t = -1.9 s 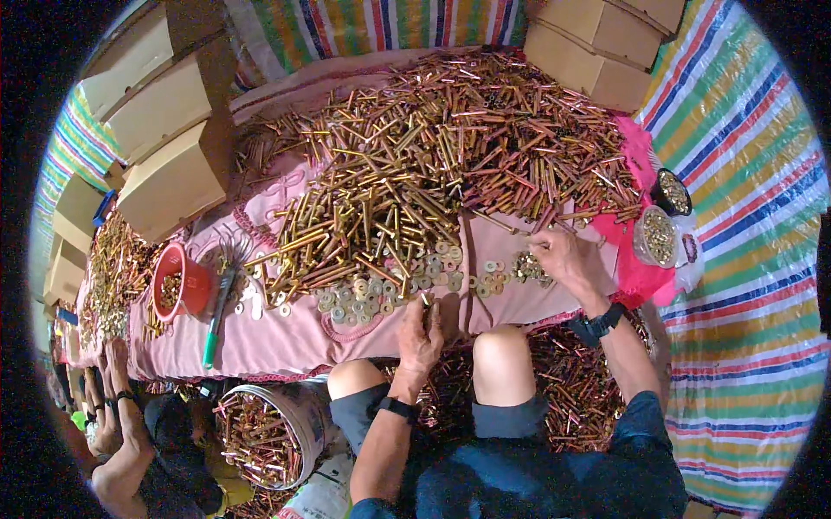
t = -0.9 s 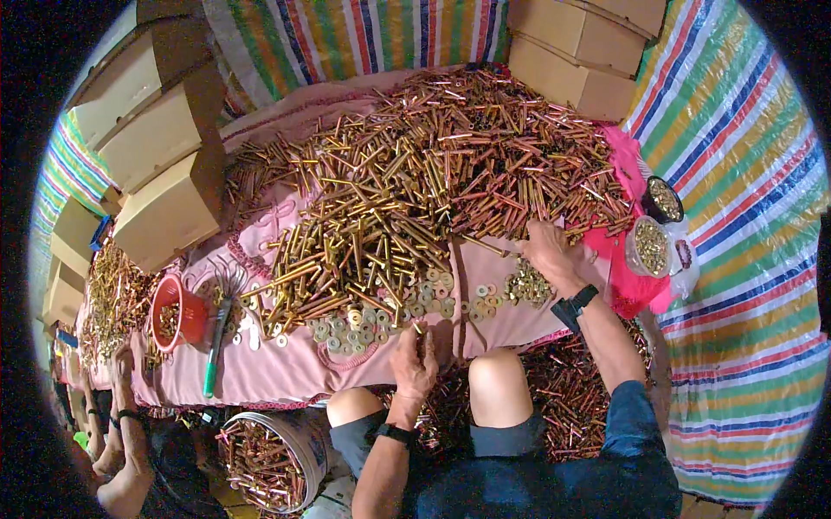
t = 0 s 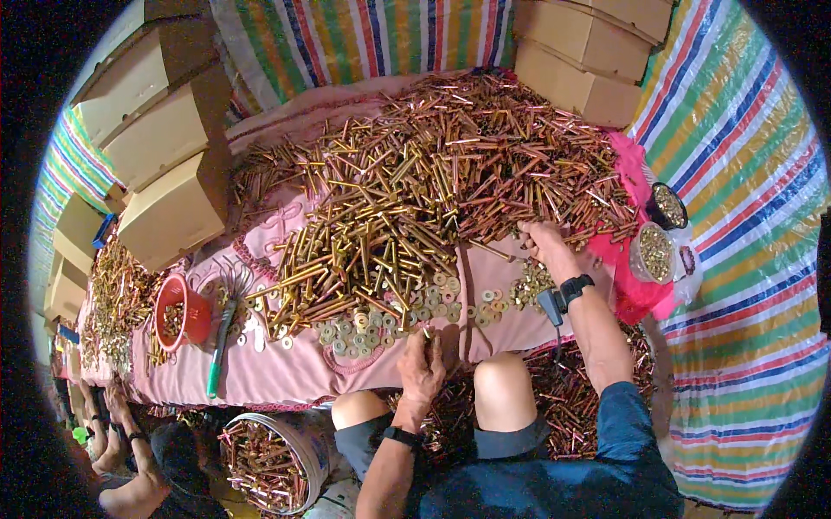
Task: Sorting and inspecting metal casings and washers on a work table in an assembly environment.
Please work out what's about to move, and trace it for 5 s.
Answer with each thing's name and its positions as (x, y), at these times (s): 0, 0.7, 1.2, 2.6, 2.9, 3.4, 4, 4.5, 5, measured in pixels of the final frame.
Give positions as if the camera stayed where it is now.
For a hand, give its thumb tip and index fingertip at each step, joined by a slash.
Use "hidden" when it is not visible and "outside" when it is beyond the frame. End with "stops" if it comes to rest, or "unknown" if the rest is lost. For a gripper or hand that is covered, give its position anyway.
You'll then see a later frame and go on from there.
copper-colored metal sleeve: (523, 231) (432, 303) hidden hidden hidden hidden hidden hidden hidden
small metal washer: hidden hidden hidden hidden (450, 307) (428, 324) hidden hidden hidden
right hand: (519, 223)/(523, 229) (435, 321)/(438, 273) (436, 329)/(428, 296) (501, 286)/(503, 281) (457, 309)/(450, 294) (437, 328)/(426, 316) (433, 333)/(419, 326) (428, 337)/(426, 317) (424, 342)/(426, 319)

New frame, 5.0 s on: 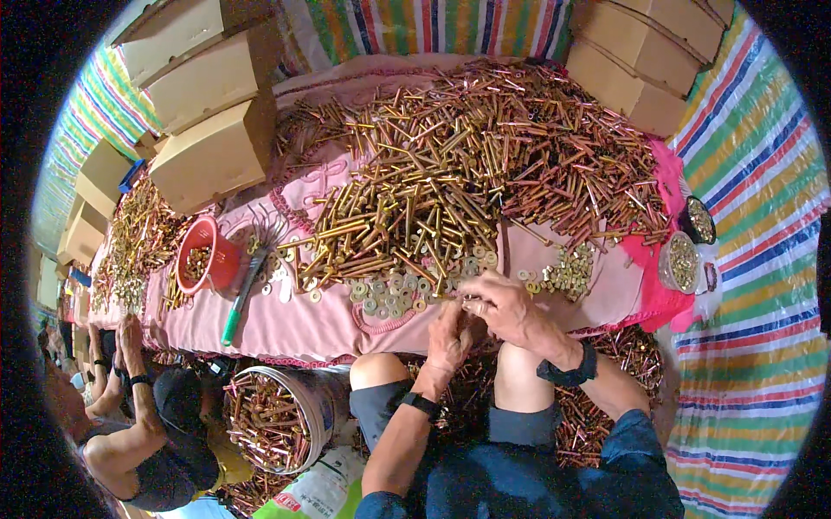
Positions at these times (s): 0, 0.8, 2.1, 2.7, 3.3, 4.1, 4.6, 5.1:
gold expansion bolt: (469, 309) (473, 315) (489, 341) stops
gold expansion bolt: hidden hidden (417, 304) (451, 296) (458, 303) (458, 299) (459, 304) (452, 306)
copper-colored metal sleeve: hidden hidden hidden hidden hidden (531, 227) (466, 282) hidden
left hand: (465, 322)/(468, 301) (475, 321)/(472, 308) (415, 302)/(418, 307) (460, 302)/(457, 305) (464, 308)/(459, 305) (461, 306)/(463, 296) stops
right hand: (462, 308)/(467, 287) (465, 298)/(488, 300) (454, 307)/(464, 305) (476, 273)/(483, 272) (500, 264)/(506, 266) (529, 232)/(528, 225) (465, 286)/(467, 272) (543, 270)/(544, 266)

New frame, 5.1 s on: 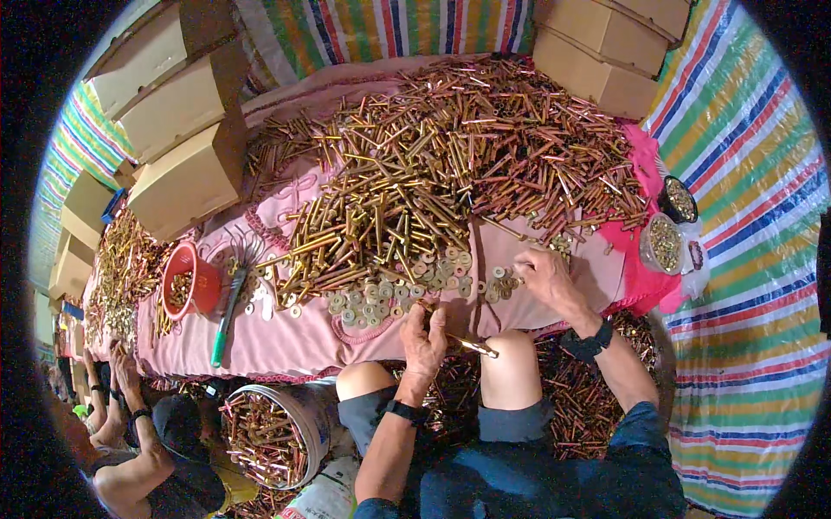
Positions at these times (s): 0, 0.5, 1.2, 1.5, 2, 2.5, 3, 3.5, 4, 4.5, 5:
gold expansion bolt: (473, 345) (472, 347) (475, 343) (472, 343) (473, 343) (474, 344) (476, 342) (480, 341) (486, 331) (488, 333) (494, 320)
gold expansion bolt: (427, 310) (429, 312) (436, 307) (437, 304) (439, 299) (439, 302) (441, 299) (447, 299) (456, 287) (457, 290) (463, 278)
small gold hex nut: hidden hidden hidden (496, 268) (450, 295) (442, 294) (445, 293) hidden hidden hidden hidden
left hand: (439, 308)/(436, 302) (432, 306)/(427, 311) (436, 305)/(429, 308) (445, 317)/(436, 307) (443, 315)/(439, 310) (445, 325)/(440, 308) (448, 324)/(442, 306) (454, 324)/(445, 300) (458, 313)/(452, 288) (467, 313)/(458, 286) (461, 304)/(462, 283)
right hand: (517, 265)/(518, 261) (517, 271)/(525, 269) (516, 263)/(523, 256) (492, 272)/(490, 268) (455, 296)/(446, 287) (447, 299)/(439, 286) (449, 296)/(443, 287) (454, 298)/(450, 290) (461, 288)/(462, 283) (464, 288)/(461, 280) (469, 284)/(472, 278)

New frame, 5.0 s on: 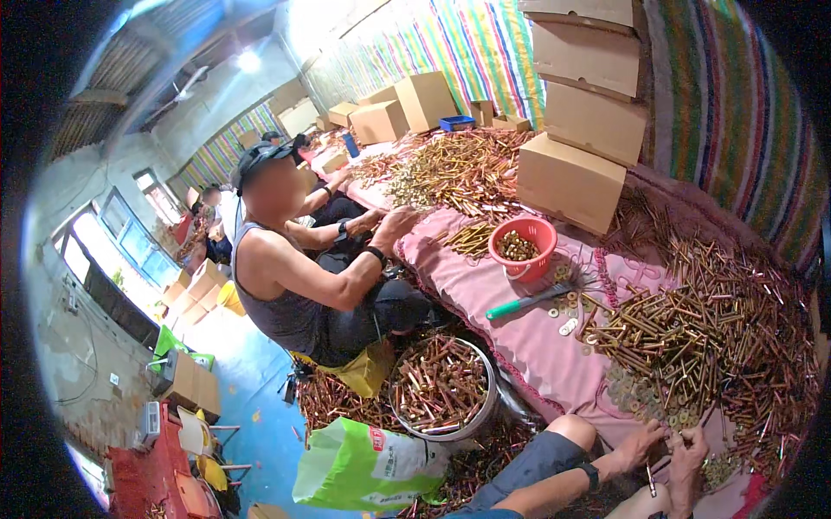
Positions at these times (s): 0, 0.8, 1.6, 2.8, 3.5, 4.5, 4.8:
right hand: (675, 438)/(678, 437) (669, 436)/(674, 432) (666, 438)/(669, 433) (666, 434)/(669, 427) (636, 421)/(635, 409) (666, 429)/(669, 415) (667, 434)/(671, 420)

